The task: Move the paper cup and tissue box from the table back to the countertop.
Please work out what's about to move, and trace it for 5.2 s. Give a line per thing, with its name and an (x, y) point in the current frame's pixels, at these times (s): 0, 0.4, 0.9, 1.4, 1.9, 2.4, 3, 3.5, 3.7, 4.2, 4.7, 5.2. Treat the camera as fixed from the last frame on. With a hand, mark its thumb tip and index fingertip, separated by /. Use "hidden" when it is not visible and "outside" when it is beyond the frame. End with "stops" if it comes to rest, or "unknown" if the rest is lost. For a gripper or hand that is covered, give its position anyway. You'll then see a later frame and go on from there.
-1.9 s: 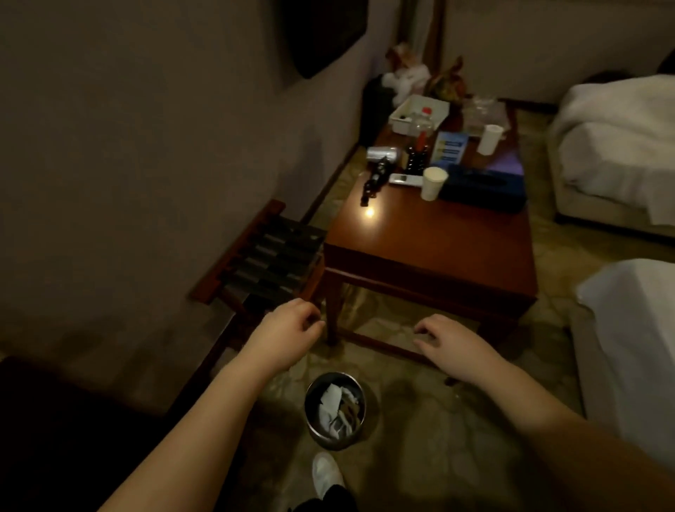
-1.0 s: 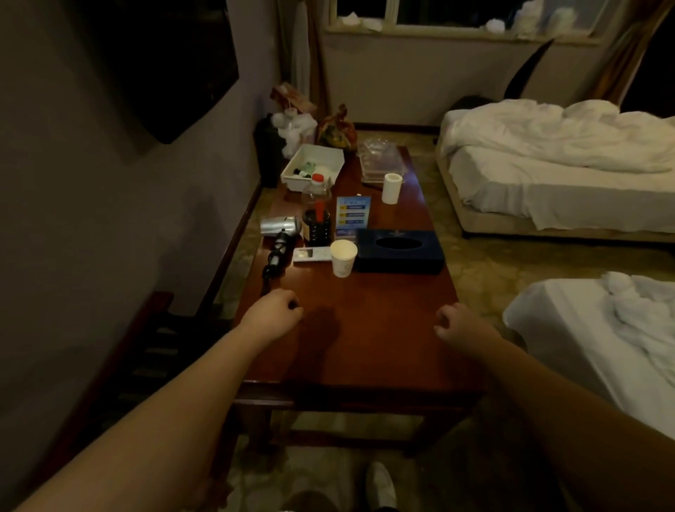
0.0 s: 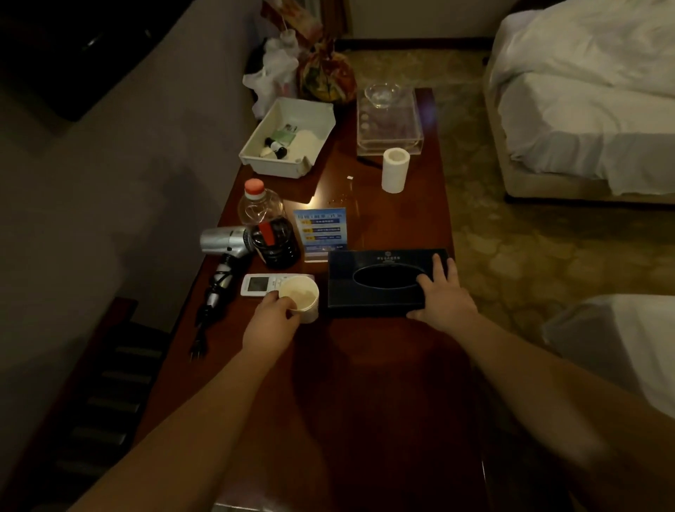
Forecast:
white paper cup: (301, 298) (291, 315) (257, 390) outside hidden hidden hidden hidden hidden hidden hidden hidden
dark blue tissue box: (387, 281) (388, 282) (389, 330) (285, 463) outside hidden hidden hidden hidden hidden hidden hidden
left hand: (296, 311)/(295, 305) (288, 328)/(285, 325) (258, 404)/(250, 400) outside unknown
right hand: (408, 311)/(418, 275) (405, 313)/(416, 278) (404, 369)/(418, 330) outside/(328, 446) outside unknown

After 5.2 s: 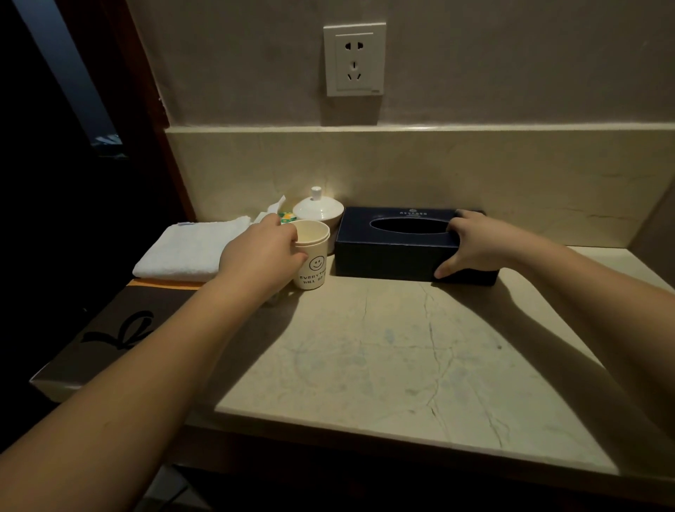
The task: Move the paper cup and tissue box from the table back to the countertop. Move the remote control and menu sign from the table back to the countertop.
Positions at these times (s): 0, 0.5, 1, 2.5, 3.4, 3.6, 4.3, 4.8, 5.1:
dark blue tissue box: (415, 243) (414, 244) (432, 246) stops
left hand: (304, 243)/(294, 233) (311, 253)/(297, 228) (438, 263)/(424, 256) unknown
right hand: (428, 274)/(444, 238) (431, 274)/(445, 232) (538, 266)/(540, 251) unknown

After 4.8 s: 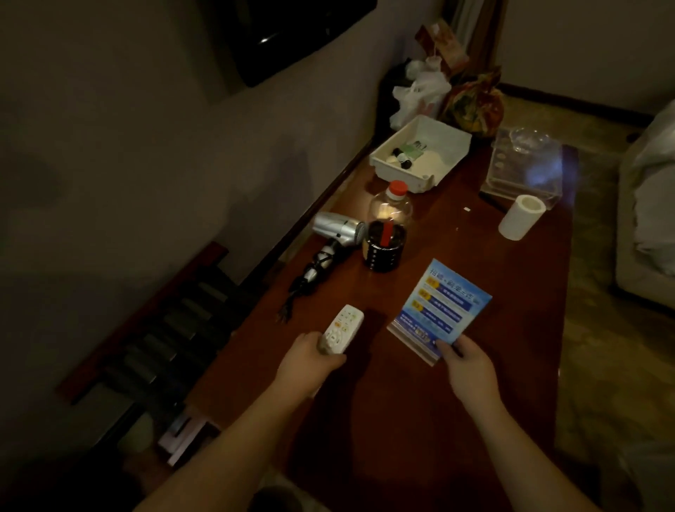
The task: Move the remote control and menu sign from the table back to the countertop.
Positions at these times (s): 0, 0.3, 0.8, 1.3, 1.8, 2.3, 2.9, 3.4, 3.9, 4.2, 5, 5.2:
white remote control: (336, 340) (231, 428) outside hidden hidden hidden hidden hidden hidden hidden hidden hidden
blue menu sign in acrylic stand: (439, 311) (338, 387) outside hidden hidden hidden hidden hidden hidden hidden hidden hidden
left hand: (345, 352)/(327, 333) (240, 449)/(221, 414) outside unknown
right hand: (441, 339)/(435, 334) (352, 413)/(344, 403) outside unknown

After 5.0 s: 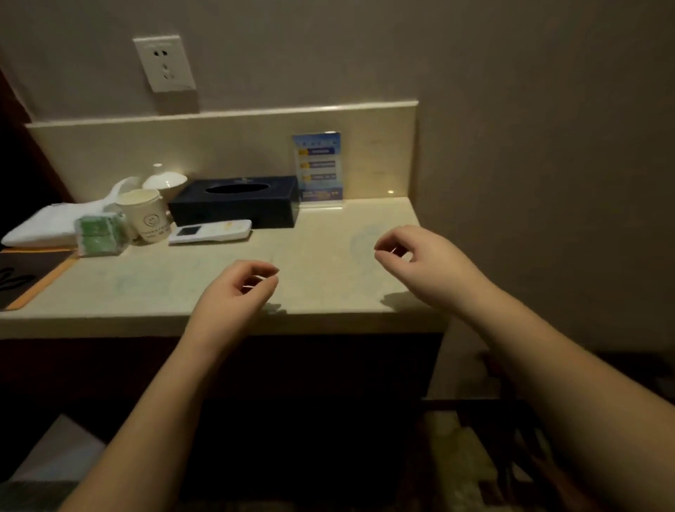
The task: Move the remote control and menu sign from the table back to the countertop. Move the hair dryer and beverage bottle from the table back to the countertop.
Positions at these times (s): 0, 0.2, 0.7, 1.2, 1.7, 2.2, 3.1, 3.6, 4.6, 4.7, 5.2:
left hand: (276, 272)/(280, 261) (333, 368)/(339, 361) outside outside outside outside outside outside outside outside outside
right hand: (375, 249)/(372, 247) (427, 390)/(419, 374) outside outside outside outside outside outside outside outside outside

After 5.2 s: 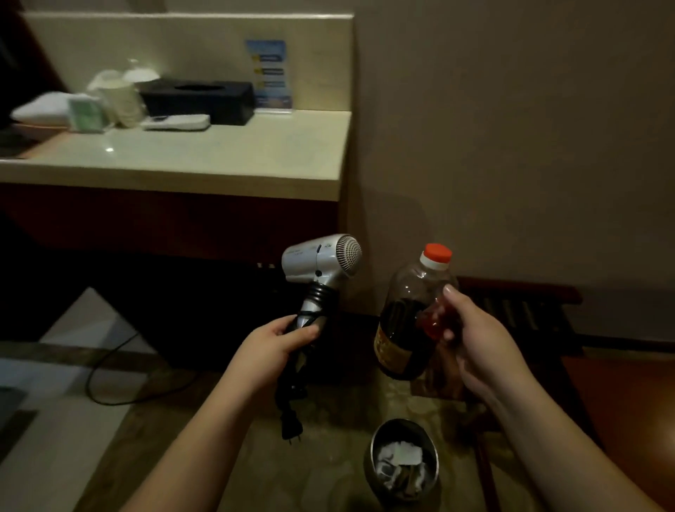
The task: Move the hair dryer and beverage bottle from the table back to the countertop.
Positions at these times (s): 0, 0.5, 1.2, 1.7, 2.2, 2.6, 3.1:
silver hair dryer with black cord: (319, 285) (188, 164) (243, 79) (269, 96) (275, 99) stops
red-capped bottle of dark liquid: (415, 314) (291, 187) (308, 63) (322, 59) (319, 62) (318, 66) (319, 68)
left hand: (318, 328)/(321, 317) (184, 202)/(191, 200) (245, 98)/(242, 110) (273, 109)/(265, 118) (278, 112)/(268, 120) (279, 115)/(267, 128) (283, 117)/(265, 128)
right hand: (441, 286)/(420, 293) (317, 145)/(305, 155) (319, 11)/(314, 30) (330, 14)/(329, 36) (327, 21)/(321, 41) (328, 28)/(322, 45) (329, 20)/(342, 49)

